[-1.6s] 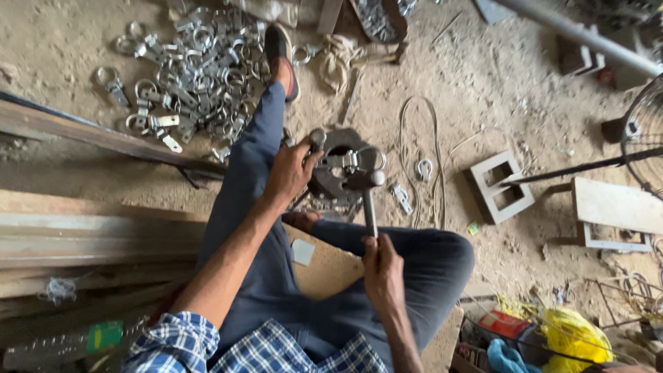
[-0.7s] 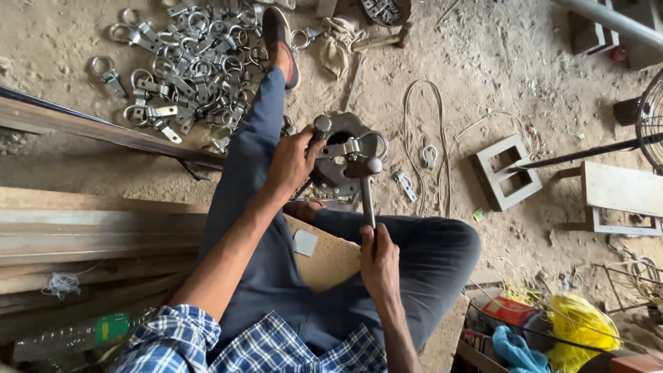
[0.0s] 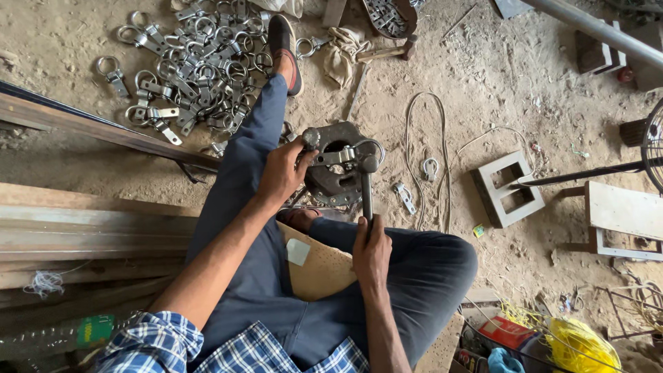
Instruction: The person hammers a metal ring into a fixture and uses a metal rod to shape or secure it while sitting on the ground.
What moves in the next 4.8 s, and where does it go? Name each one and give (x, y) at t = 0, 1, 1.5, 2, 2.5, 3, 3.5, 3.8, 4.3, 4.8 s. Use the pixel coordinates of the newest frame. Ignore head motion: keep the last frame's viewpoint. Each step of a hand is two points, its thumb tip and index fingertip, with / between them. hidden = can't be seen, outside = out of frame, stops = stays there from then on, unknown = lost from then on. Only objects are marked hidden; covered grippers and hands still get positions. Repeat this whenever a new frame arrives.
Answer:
metal hammer: (367, 186) (372, 179) (455, 112) (362, 156) (396, 161) (407, 161) (398, 158) (421, 166) (349, 197) (360, 169)
steel punch rod: (309, 145) (308, 141) (314, 138) (309, 140) (295, 137) (270, 140) (300, 162) (310, 159) (315, 149) (321, 152)
left hand: (316, 151)/(312, 146) (316, 148)/(312, 146) (317, 145)/(314, 143) (315, 146)/(312, 143) (306, 144)/(307, 143) (282, 144)/(284, 140) (315, 165)/(313, 156) (317, 164)/(314, 156) (319, 161)/(313, 157) (319, 167)/(319, 155)
right hand: (363, 219)/(367, 221) (365, 217)/(363, 223) (413, 195)/(398, 197) (364, 205)/(372, 204) (376, 196)/(381, 207) (372, 190)/(383, 191) (367, 190)/(379, 195) (407, 201)/(391, 200) (349, 229)/(360, 224) (354, 219)/(370, 203)

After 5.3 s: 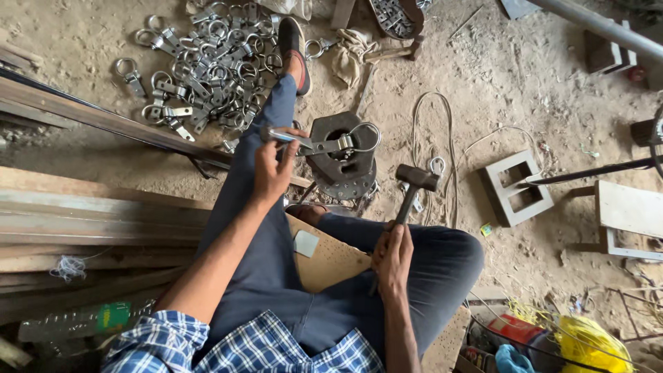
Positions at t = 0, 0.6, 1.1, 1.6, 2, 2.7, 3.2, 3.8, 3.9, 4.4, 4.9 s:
metal hammer: (409, 201) (416, 184) (394, 153) (403, 161) (398, 164) (376, 165) stops
metal ring with strap bracket: (343, 143) (327, 150) (344, 148) (348, 155) stops
left hand: (296, 140)/(301, 138) (300, 138)/(286, 141) (309, 149)/(299, 145) (313, 159)/(307, 146) (309, 157)/(294, 158) (307, 146)/(289, 152) (308, 147)/(288, 153) (307, 143)/(288, 153) (307, 143)/(288, 151) (303, 155)/(294, 145) (304, 153)/(290, 147)
right hand: (400, 226)/(384, 230) (381, 202)/(388, 209) (362, 176)/(369, 181) (368, 180)/(374, 184) (369, 180)/(373, 183) (370, 180)/(380, 174) (373, 180)/(371, 171) stops

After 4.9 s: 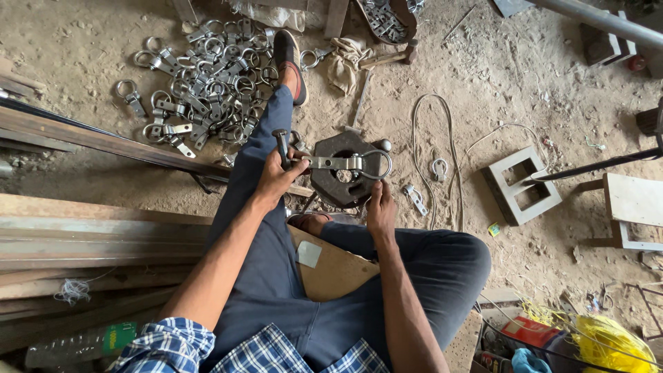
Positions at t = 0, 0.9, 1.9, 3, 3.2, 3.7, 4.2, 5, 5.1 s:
metal hammer: (383, 168) (382, 168) (383, 167) (380, 164) (381, 163) (395, 165) (378, 147) (337, 139) (380, 115)
steel punch rod: (283, 148) (268, 144) (277, 143) (297, 141) (301, 140) (302, 138) (303, 143) (315, 144) (315, 141)
left hand: (308, 162)/(294, 158) (275, 160)/(278, 144) (274, 137)/(277, 129) (306, 144)/(308, 138) (310, 145)/(311, 140) (316, 145)/(312, 144) (315, 147)/(313, 144) (321, 149)/(316, 150) (321, 148)/(317, 148)
right hand: (379, 183)/(377, 177) (378, 183)/(376, 177) (379, 181)/(376, 175) (374, 180)/(377, 172) (373, 180)/(376, 176) (390, 186)/(384, 189) (375, 193)/(387, 173) (353, 183)/(357, 163) (384, 170)/(381, 160)

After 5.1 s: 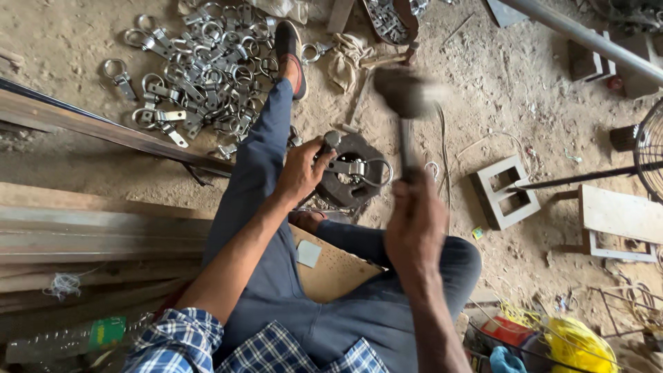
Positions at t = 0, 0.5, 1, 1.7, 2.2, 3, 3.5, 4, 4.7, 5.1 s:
metal hammer: (406, 124) (399, 157) (415, 220) (421, 217) (419, 214) (458, 152) (393, 206) (404, 210) (405, 213) (373, 198)
steel punch rod: (328, 144) (324, 143) (304, 141) (306, 144) (316, 143) (335, 151) (318, 148) (313, 171) (312, 162) (311, 159)
left hand: (334, 152)/(330, 150) (329, 152)/(328, 148) (313, 146)/(316, 141) (314, 147)/(315, 143) (326, 151)/(328, 142) (336, 157)/(334, 149) (329, 152)/(332, 148) (324, 175)/(326, 164) (323, 167)/(322, 162) (329, 165)/(311, 173)
right hand: (406, 180)/(403, 169) (400, 200)/(405, 186) (418, 244)/(396, 238) (420, 238)/(401, 232) (419, 236)/(399, 231) (402, 196)/(401, 192) (392, 238)/(379, 243) (404, 237)/(384, 237) (400, 244)/(385, 235) (368, 232)/(372, 226)

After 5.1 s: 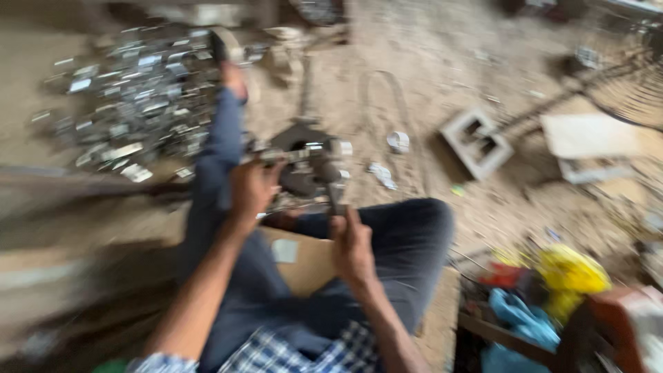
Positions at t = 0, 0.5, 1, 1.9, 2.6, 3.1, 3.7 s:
metal hammer: (333, 184) (297, 175) (328, 162) (327, 166) (387, 303) (325, 167) (324, 166)
steel punch rod: (265, 159) (270, 166) (265, 157) (250, 156) (250, 158) (248, 155) (244, 156)
left hand: (284, 161)/(268, 172) (278, 167)/(276, 152) (276, 161)/(274, 155) (266, 158)/(267, 154) (264, 158)/(267, 155) stops
right hand: (334, 219)/(338, 212) (314, 211)/(320, 197) (334, 193)/(332, 208) (331, 190)/(328, 198) (372, 248)/(371, 246) (337, 192)/(331, 209) (335, 191)/(328, 210)

